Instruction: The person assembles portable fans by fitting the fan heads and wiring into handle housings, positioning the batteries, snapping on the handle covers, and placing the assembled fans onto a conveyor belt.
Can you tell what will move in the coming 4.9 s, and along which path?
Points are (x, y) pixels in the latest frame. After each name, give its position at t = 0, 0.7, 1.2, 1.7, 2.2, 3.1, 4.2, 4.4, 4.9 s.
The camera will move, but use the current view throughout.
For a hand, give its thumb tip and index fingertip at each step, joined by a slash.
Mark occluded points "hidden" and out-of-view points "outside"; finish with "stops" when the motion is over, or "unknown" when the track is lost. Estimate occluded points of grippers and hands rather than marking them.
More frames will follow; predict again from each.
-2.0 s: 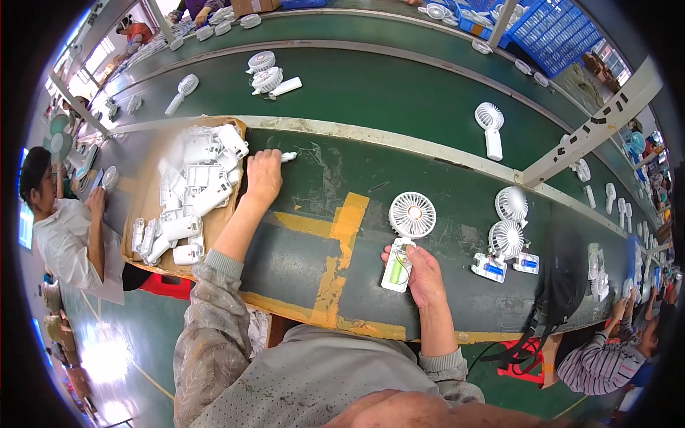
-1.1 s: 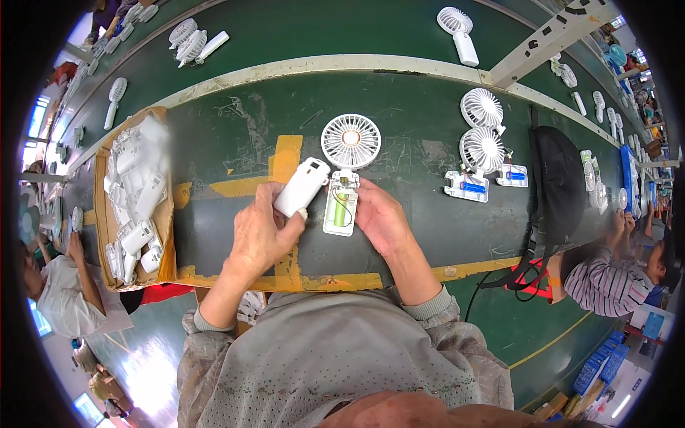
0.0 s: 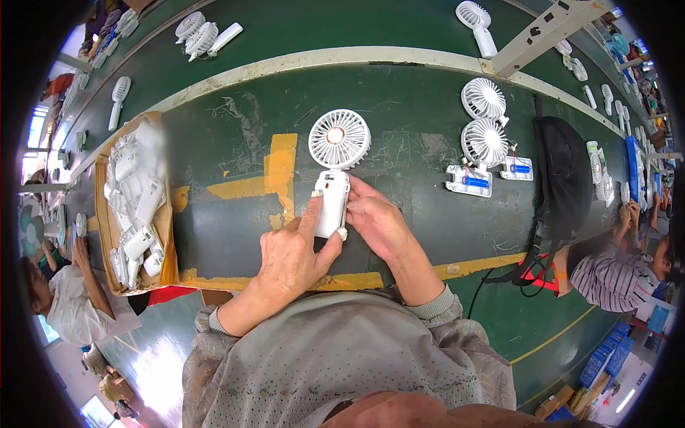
white handheld fan with green battery: (337, 167) (332, 168) (323, 171) (323, 176) (333, 184) (338, 177) (210, 24) stops
white handle cover: (331, 203) (327, 204) (321, 206) (320, 210) (324, 220) (329, 211) (212, 41) stops
round white fan head: (201, 39) (201, 39) (201, 39) (201, 39) (201, 39) (201, 39) (298, 10) (306, 4) (334, 97)
white handle housing with green battery: (225, 37) (225, 37) (225, 37) (225, 37) (225, 37) (225, 37) (225, 37) outside (272, 186)
left hand: (334, 238)/(313, 198) (334, 240)/(316, 200) (333, 242)/(316, 202) (341, 246)/(321, 206) (345, 235)/(335, 230) (342, 220)/(343, 217) (316, 20)/outside (316, 6)/outside (302, 82)/(330, 80)
right hand: (353, 206)/(331, 175) (351, 203)/(330, 174) (348, 203)/(329, 175) (341, 195)/(333, 180) (348, 205)/(340, 177) (338, 190)/(337, 175) (326, 177)/(320, 168) (325, 178)/(319, 169) (362, 150)/(362, 136)

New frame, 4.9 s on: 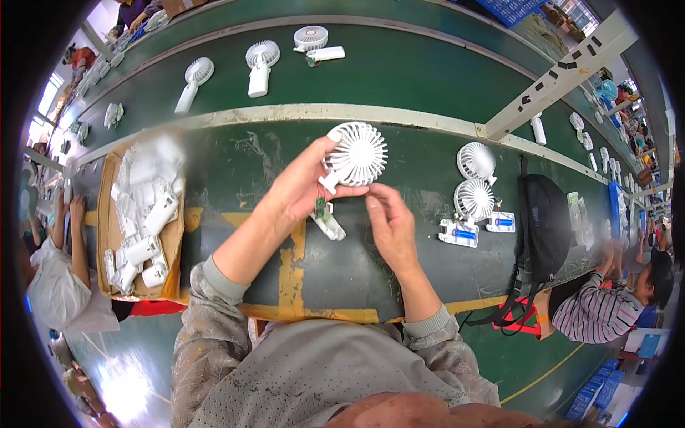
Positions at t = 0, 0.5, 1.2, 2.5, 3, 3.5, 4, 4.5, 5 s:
round white fan head: (355, 154) (308, 175) (275, 197) (337, 222) (333, 212) (322, 203) (323, 205) (341, 198) (346, 200)
white handle housing with green battery: (327, 223) (331, 241) (341, 253) (354, 269) (349, 268) (352, 258) (348, 258) (353, 252) (352, 253)
left hand: (331, 136)/(352, 138) (318, 182)/(305, 153) (289, 188)/(276, 172) (340, 216)/(324, 189) (341, 210)/(331, 190) (347, 250)/(353, 234) (339, 243)/(344, 234) (333, 238)/(334, 232) (329, 239)/(329, 234)
right hand: (371, 201)/(371, 189) (332, 263)/(332, 245) (348, 257)/(358, 244) (344, 255)/(337, 251) (340, 249)/(334, 248) (353, 242)/(342, 238) (354, 236)/(345, 234) (362, 222)/(342, 228) (360, 224)/(341, 226)

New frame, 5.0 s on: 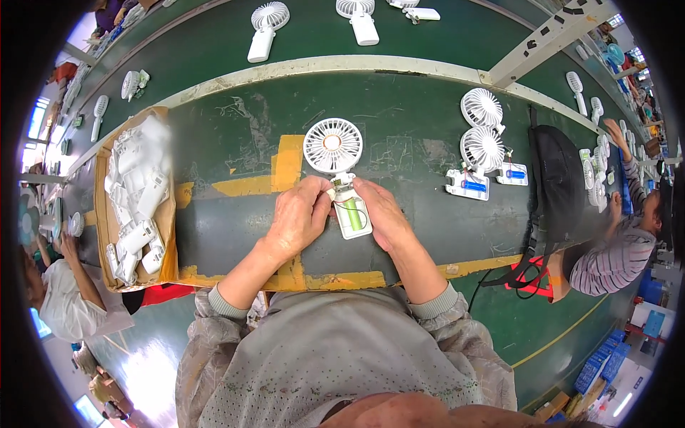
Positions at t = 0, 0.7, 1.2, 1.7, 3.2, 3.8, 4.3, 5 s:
round white fan head: (333, 146) (331, 147) (329, 148) (331, 145) (351, 147) stops
white handle cover: hidden hidden hidden hidden hidden hidden (249, 153) (289, 195)
left hand: (327, 196)/(326, 191) (329, 201)/(338, 183) (331, 209)/(343, 191) (332, 194)/(342, 177) (191, 198)/(169, 155) (165, 179)/(151, 149) (246, 165)/(234, 133) (283, 219)/(271, 191)
right hand: (359, 178)/(340, 182) (356, 183)/(340, 186) (342, 201)/(334, 187) (346, 179)/(339, 188) (358, 181)/(347, 182) (358, 180)/(347, 181) (357, 180)/(345, 182) (352, 182)/(339, 183)

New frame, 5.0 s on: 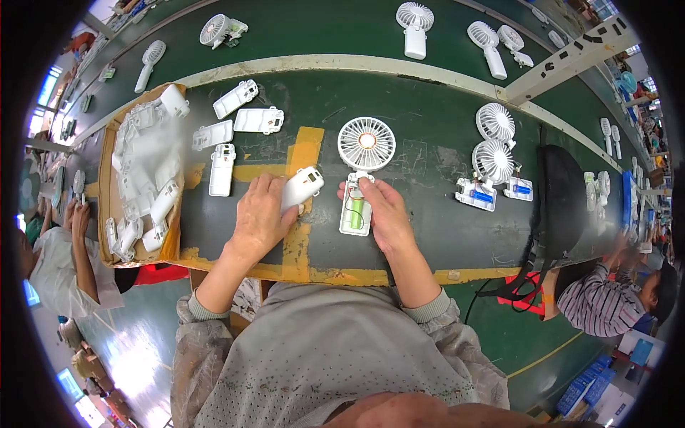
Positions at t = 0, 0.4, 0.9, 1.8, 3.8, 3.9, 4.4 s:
round white fan head: (366, 143) (372, 142) (375, 141) (366, 146) (432, 8) stops
white handle housing with green battery: (356, 207) (364, 206) (363, 202) (354, 204) (423, 28) stops
white handle cover: (301, 187) (344, 199) (360, 199) (353, 202) (423, 28) stops
round white fan head: (492, 162) (492, 162) (492, 162) (492, 162) (483, 157) (478, 155) (384, 144)
white handle housing with blue battery: (476, 195) (476, 195) (476, 195) (476, 195) (476, 194) (475, 194) (389, 191)
left hand: (292, 210)/(283, 181) (337, 224)/(317, 186) (347, 225)/(330, 189) (349, 236)/(335, 195) (420, 94)/(414, 72) (433, 114)/(426, 89) (382, 151)/(386, 114)
right hand: (365, 180)/(351, 181) (364, 197)/(350, 178) (359, 211)/(344, 177) (350, 198)/(344, 182) (451, 182)/(477, 166) (444, 183)/(469, 165) (395, 198)/(401, 174)

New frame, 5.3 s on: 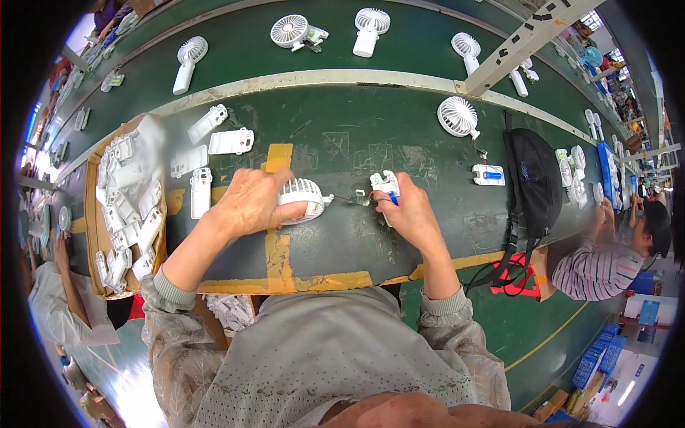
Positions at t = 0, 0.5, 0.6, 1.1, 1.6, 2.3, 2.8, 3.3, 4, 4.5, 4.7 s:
round white fan head: (300, 200) (296, 173) (311, 176) (328, 177) (334, 165) (333, 160) stops
white handle housing with blue battery: (386, 190) (372, 225) (365, 230) (354, 236) (353, 227) (350, 223) (346, 219) stops
left hand: (296, 208)/(284, 177) (287, 178)/(286, 139) (308, 177)/(303, 136) (331, 177)/(325, 142) (317, 170)/(311, 137) (348, 215)/(346, 203) (327, 207)/(330, 191) (322, 205)/(322, 202) stops
right hand: (379, 196)/(391, 186) (367, 202)/(357, 204) (352, 212)/(347, 210) (343, 221)/(337, 221) (344, 202)/(339, 212) (343, 206)/(337, 203) (348, 196)/(335, 202) (356, 183)/(336, 196) (354, 189)/(337, 195) stops

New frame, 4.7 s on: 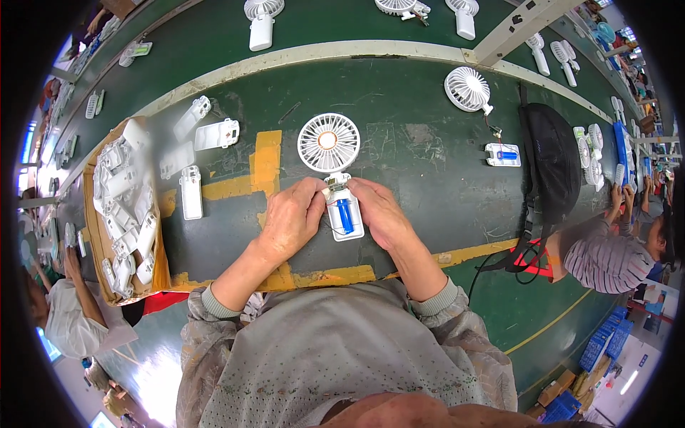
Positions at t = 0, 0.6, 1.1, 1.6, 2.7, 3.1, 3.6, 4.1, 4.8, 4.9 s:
white handle cover: (216, 135) (216, 135) (216, 135) (216, 135) (216, 135) (216, 135) (216, 135) (280, 179) (303, 202) (321, 208)
round white fan head: (327, 142) (326, 144) (327, 145) (329, 142) (340, 139) (342, 140) (350, 143) (345, 140) stops
left hand: (320, 195)/(320, 191) (321, 206)/(335, 185) (323, 211)/(338, 188) (325, 196)/(336, 181) (327, 207)/(329, 199) (329, 215)/(335, 200) (239, 158)/(245, 132) (280, 180)/(282, 150) (308, 227)/(284, 198) (323, 232)/(298, 193)
right hand: (351, 180)/(336, 184) (343, 196)/(331, 187) (339, 202)/(329, 188) (339, 199)/(331, 187) (347, 174)/(340, 182) (344, 177)/(337, 184) (351, 180)/(342, 181) (346, 177)/(336, 181) (349, 180)/(335, 179) (351, 188)/(336, 178)

